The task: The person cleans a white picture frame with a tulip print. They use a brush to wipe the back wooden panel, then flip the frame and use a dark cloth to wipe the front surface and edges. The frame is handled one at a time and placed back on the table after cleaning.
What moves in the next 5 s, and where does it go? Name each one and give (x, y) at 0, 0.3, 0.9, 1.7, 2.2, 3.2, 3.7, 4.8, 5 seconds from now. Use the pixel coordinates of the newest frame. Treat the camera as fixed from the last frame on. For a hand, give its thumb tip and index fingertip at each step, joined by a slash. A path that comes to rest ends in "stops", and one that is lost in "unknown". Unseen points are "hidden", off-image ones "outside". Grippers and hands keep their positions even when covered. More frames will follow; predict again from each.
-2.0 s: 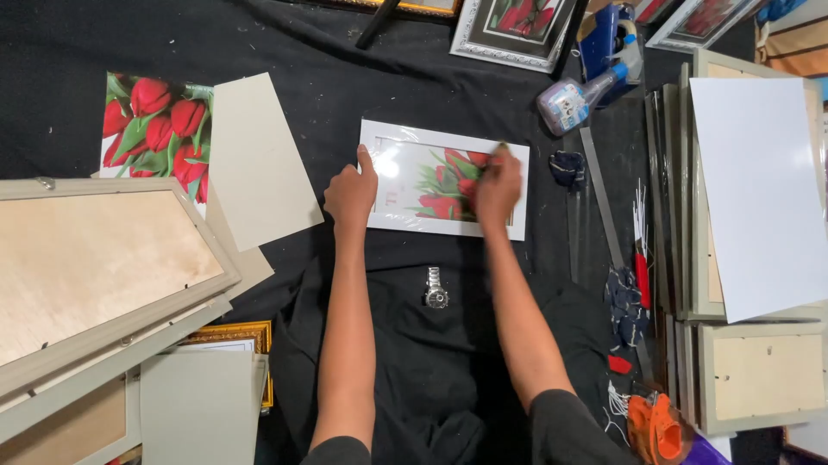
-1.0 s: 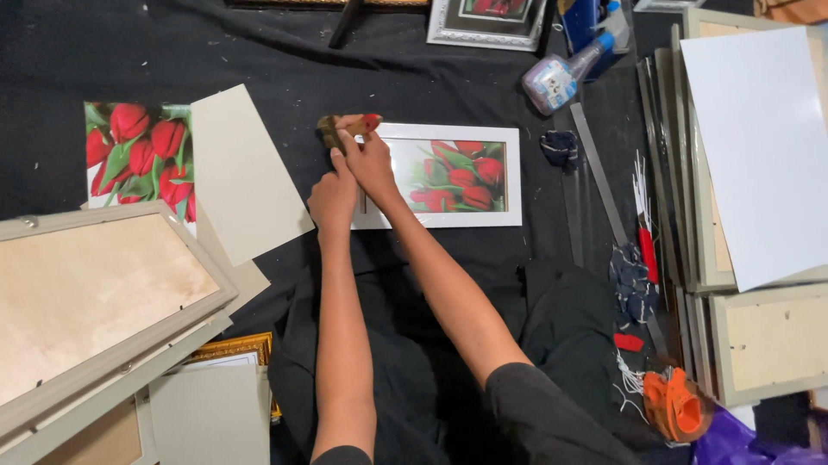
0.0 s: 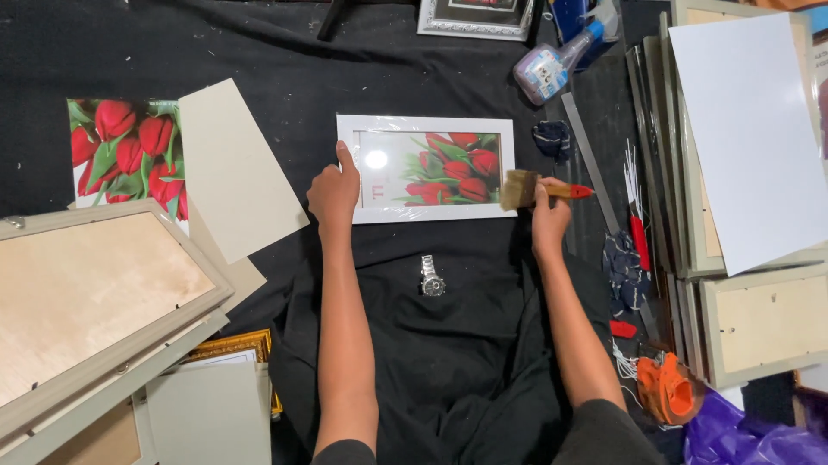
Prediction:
paintbrush with red-tipped handle: (543, 190) (368, 229) (385, 143) (547, 177) (538, 159) (537, 198) (537, 170) (466, 158) (476, 136)
left hand: (342, 148)/(341, 176) (335, 146)/(345, 178) (333, 140)/(349, 178) (353, 168)/(329, 174) (352, 165)/(345, 171) (350, 173)/(341, 164) (357, 184)/(338, 156) stops
right hand: (530, 191)/(531, 184) (358, 236)/(353, 232) (389, 164)/(373, 141) (544, 186)/(562, 173) (515, 171)/(519, 170) (524, 187)/(536, 194) (538, 166)/(540, 162) (467, 178)/(460, 155) (469, 132)/(474, 138)

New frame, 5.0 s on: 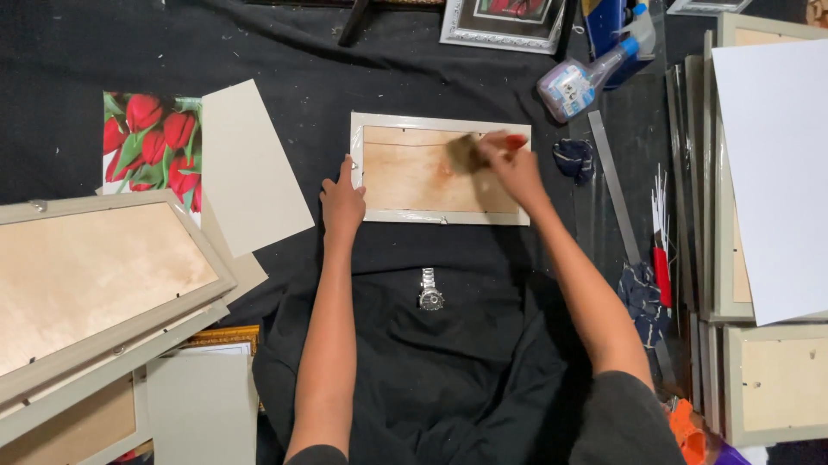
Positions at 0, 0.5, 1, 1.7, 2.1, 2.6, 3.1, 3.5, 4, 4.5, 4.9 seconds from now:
paintbrush with red-tipped handle: (484, 149) (421, 145) (398, 120) (383, 174) (534, 211) (500, 205) (408, 170) (451, 129) (558, 142) (378, 130) (530, 201)
left hand: (363, 189)/(346, 161) (345, 188)/(346, 161) (331, 148)/(342, 159) (323, 155)/(322, 158) (333, 157)/(336, 159) (324, 151)/(327, 158) (316, 158)/(339, 171) (327, 156)/(353, 170) (330, 154)/(335, 163) (326, 160)/(329, 164) (334, 156)/(342, 165)
right hand: (476, 144)/(483, 150) (411, 140)/(417, 143) (390, 125)/(391, 117) (403, 184)/(379, 180) (534, 210)/(532, 209) (498, 207)/(500, 210) (406, 171)/(408, 177) (445, 140)/(442, 138) (560, 138)/(565, 133) (378, 131)/(382, 129) (535, 216)/(526, 200)

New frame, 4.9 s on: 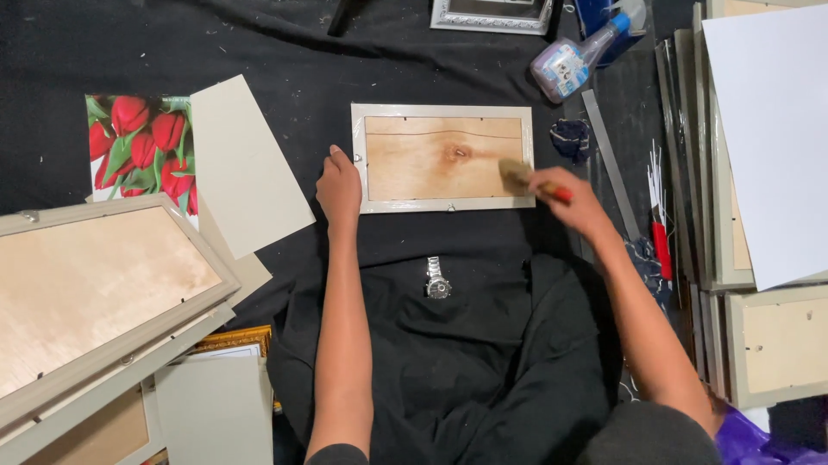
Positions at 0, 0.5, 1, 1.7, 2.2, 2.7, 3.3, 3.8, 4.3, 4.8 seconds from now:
paintbrush with red-tipped handle: (533, 183) (500, 101) (549, 148) (544, 181) (399, 92) (530, 159) (427, 110) (473, 219) (543, 198) (395, 149)
left hand: (334, 149)/(341, 158) (339, 150)/(345, 159) (337, 152)/(339, 157) (329, 146)/(336, 158) (327, 142)/(324, 153) (337, 147)/(337, 149) (341, 139)/(337, 156) (359, 157)/(347, 148) (363, 165)/(350, 152) (343, 150)/(340, 154)
right hand: (539, 198)/(530, 182) (509, 118)/(489, 103) (541, 144)/(540, 140) (546, 177)/(554, 178) (390, 93)/(387, 86) (527, 159)/(525, 153) (425, 99)/(426, 99) (467, 249)/(457, 227) (541, 192)/(541, 187) (392, 151)/(396, 147)

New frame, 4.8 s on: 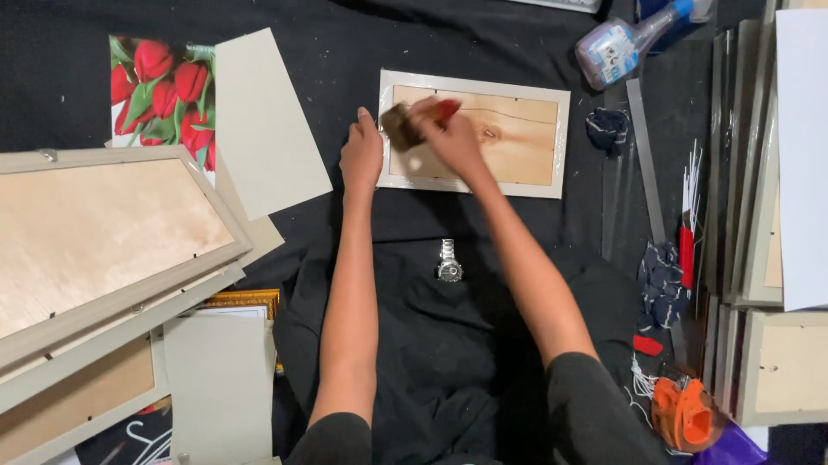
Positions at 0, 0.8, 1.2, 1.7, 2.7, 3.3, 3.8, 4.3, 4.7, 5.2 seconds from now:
white picture frame with tulip print: (474, 134) (462, 137) (465, 135) (462, 135) (464, 133) (467, 135) (466, 133) (467, 131) (482, 123) (504, 104)
paintbrush with red-tipped handle: (418, 120) (406, 122) (542, 192) (550, 170) (534, 158) (599, 208) (603, 201) stops
left hand: (364, 114)/(361, 118) (350, 118)/(361, 125) (369, 125)/(370, 121) (360, 118)/(362, 119) (365, 114)/(370, 118) (375, 121)/(375, 134) (385, 127)/(366, 134) (392, 131)/(355, 130) (402, 112)/(404, 114) (433, 88)/(431, 83)
right hand: (415, 120)/(419, 116) (409, 121)/(409, 118) (545, 193)/(542, 189) (557, 157)/(564, 155) (524, 162)/(530, 162) (584, 191)/(603, 174) (630, 10)/(654, 31) (554, 116)/(569, 119) (578, 120)/(573, 128) (605, 122)/(574, 139)

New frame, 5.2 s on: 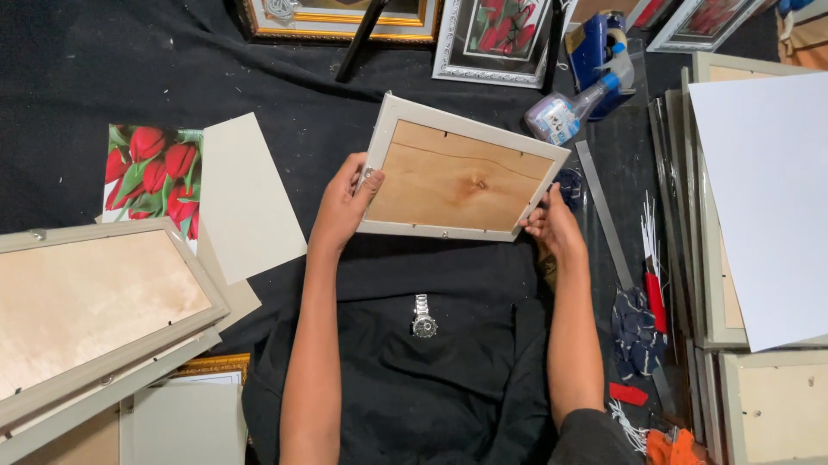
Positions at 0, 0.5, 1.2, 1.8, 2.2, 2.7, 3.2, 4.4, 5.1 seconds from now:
white picture frame with tulip print: (459, 173) (443, 184) (431, 198) (430, 198) (431, 205) stops
spray bottle with blue collar: (567, 114) (567, 114) (566, 111) (564, 184) (488, 288) (444, 269) (558, 201) (558, 117) (558, 117)
small dark wiping cloth: (568, 186) (568, 186) (568, 186) (568, 186) (568, 186) (568, 186) hidden (510, 179) (457, 155)
left hand: (385, 167)/(385, 162) (338, 200)/(349, 153) (353, 200)/(338, 193) (355, 197)/(338, 192) (353, 201)/(339, 197) (354, 201)/(336, 194) (359, 201)/(336, 196) (350, 208)/(339, 194) (349, 219)/(338, 191)
right hand: (556, 183)/(532, 198) (532, 199)/(536, 184) (581, 106)/(597, 117) (579, 140)/(592, 116) (463, 246)/(467, 246) (415, 228)/(426, 239) (550, 160)/(582, 162) (515, 186)/(520, 176) (457, 165)/(459, 156)

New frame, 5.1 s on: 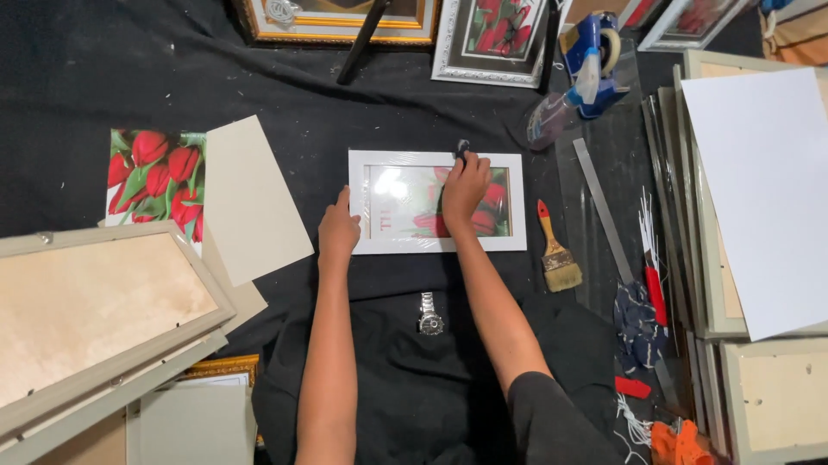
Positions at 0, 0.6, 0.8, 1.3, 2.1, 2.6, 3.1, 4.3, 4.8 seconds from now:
small dark wiping cloth: (462, 152) (348, 180) (378, 148) (473, 191) (383, 238) (364, 241) (403, 242) (509, 252) (461, 155)
right hand: (461, 162)/(464, 153) (364, 190)/(357, 182) (376, 157)/(376, 152) (471, 202)/(475, 196) (391, 252)/(388, 238) (362, 252)/(358, 244) (414, 246)/(412, 239) (515, 264)/(515, 253) (465, 167)/(466, 155)

